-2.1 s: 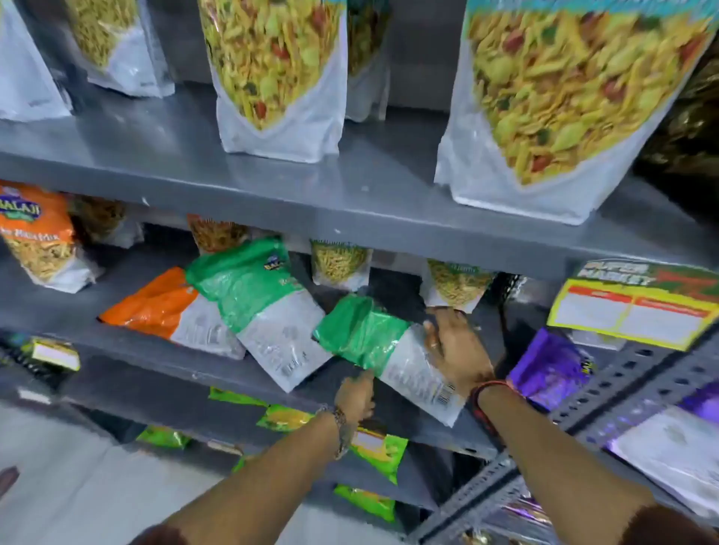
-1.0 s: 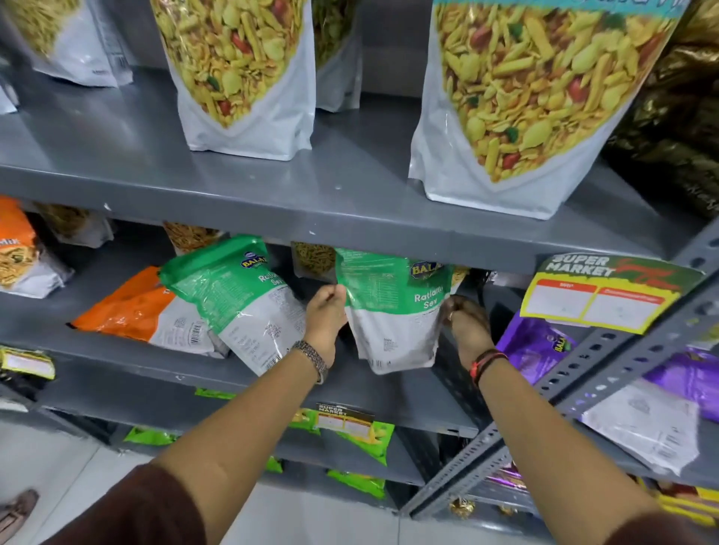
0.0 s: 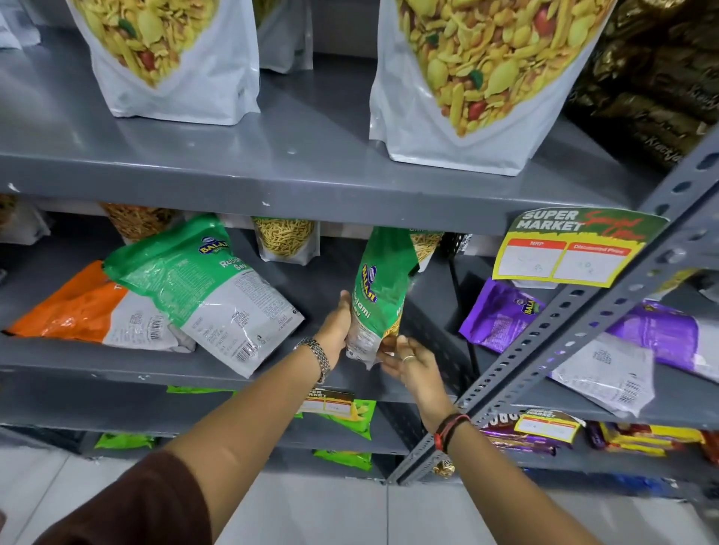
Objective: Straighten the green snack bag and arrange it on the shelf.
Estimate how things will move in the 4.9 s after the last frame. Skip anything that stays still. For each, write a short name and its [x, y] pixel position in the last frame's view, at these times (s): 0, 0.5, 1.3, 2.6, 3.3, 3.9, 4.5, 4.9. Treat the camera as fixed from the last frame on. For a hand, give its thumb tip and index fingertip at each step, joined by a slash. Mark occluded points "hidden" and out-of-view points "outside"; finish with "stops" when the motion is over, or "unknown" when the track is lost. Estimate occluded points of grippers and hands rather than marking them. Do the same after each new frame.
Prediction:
green Balaji snack bag: [380, 294] [383, 293] [401, 277] [415, 287] stops
green Balaji snack bag: [208, 292] [208, 292] [208, 292] [248, 272] [268, 289] [266, 285] [271, 275] [272, 271]
left hand: [348, 289]/[365, 306] [365, 342]/[372, 340] [327, 304]/[344, 315] [208, 272]/[225, 268] [240, 316]/[253, 312] [231, 324]/[248, 320] [219, 274]/[249, 273] [187, 340]/[205, 341]
right hand: [398, 342]/[384, 346] [429, 256]/[389, 262] [427, 321]/[420, 322] [312, 291]/[295, 281] [289, 335]/[269, 344] [324, 266]/[312, 275] [342, 301]/[320, 296] [260, 340]/[252, 337]

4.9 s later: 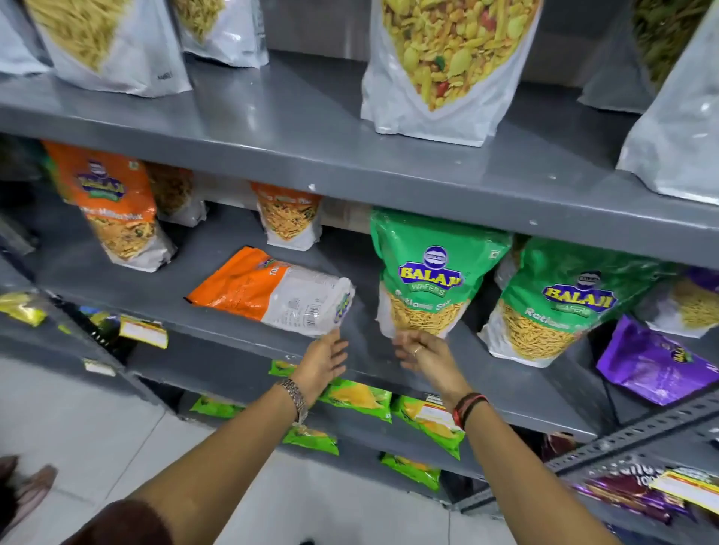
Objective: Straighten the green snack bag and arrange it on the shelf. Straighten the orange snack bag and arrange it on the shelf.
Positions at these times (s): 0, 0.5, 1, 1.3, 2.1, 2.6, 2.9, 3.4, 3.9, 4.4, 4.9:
orange Balaji snack bag: [273, 293] [265, 294] [271, 284] [267, 254] [293, 272] [294, 273] [283, 268] [282, 252] stops
orange Balaji snack bag: [112, 206] [112, 206] [112, 206] [112, 206] [112, 206] [112, 206] [112, 206] [112, 206] [112, 206] [112, 206] [127, 219]
left hand: [338, 331]/[344, 334] [240, 313]/[254, 321] [227, 302]/[234, 300] [223, 252]/[233, 248] [251, 290]/[264, 292] [250, 272]/[266, 286] [240, 302]/[258, 291] [231, 252]/[263, 252] [207, 261]/[227, 276] [99, 257]/[96, 247] [109, 247]/[110, 235]
right hand: [405, 342]/[394, 337] [286, 255]/[295, 259] [316, 266]/[312, 271] [329, 285]/[311, 271] [316, 304]/[300, 314] [318, 309]/[306, 310] [340, 246]/[332, 253] [330, 281]/[321, 271] [297, 314]/[295, 311] [160, 267]/[178, 257] [129, 238]/[144, 232]

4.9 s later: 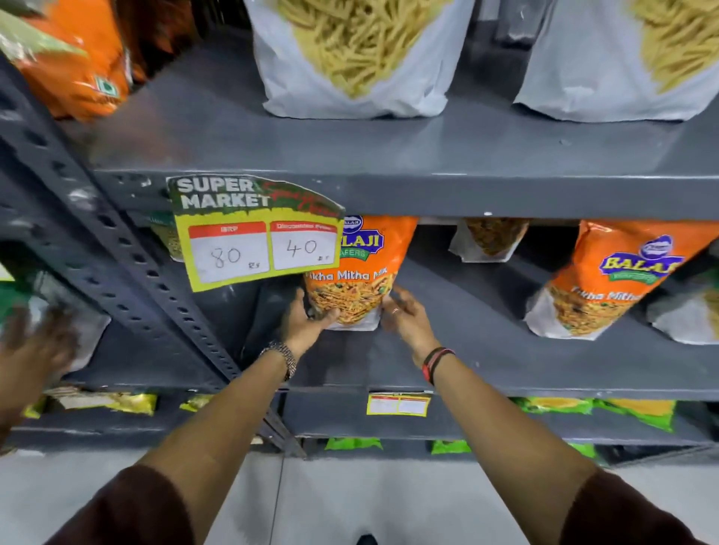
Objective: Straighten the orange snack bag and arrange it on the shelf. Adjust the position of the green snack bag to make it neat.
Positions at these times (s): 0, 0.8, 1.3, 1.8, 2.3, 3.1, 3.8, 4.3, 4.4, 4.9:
green Balaji snack bag: outside outside outside outside outside outside outside outside [716, 275] [700, 272]
orange Balaji snack bag: [612, 279] [612, 279] [611, 278] [550, 275] [533, 274] stops
orange Balaji snack bag: [354, 272] [336, 273] stops
left hand: [342, 311]/[316, 294] [398, 347]/[393, 344] [575, 330]/[542, 296] [528, 321]/[491, 293] [509, 315]/[475, 289] [712, 353]/[637, 310] outside/[657, 297] [716, 323]/[642, 298] [695, 330]/[636, 310] outside
right hand: [382, 297]/[380, 283] [538, 346]/[529, 338] [649, 307]/[638, 295] [584, 304]/[566, 290] [565, 301]/[554, 286] outside outside outside outside outside

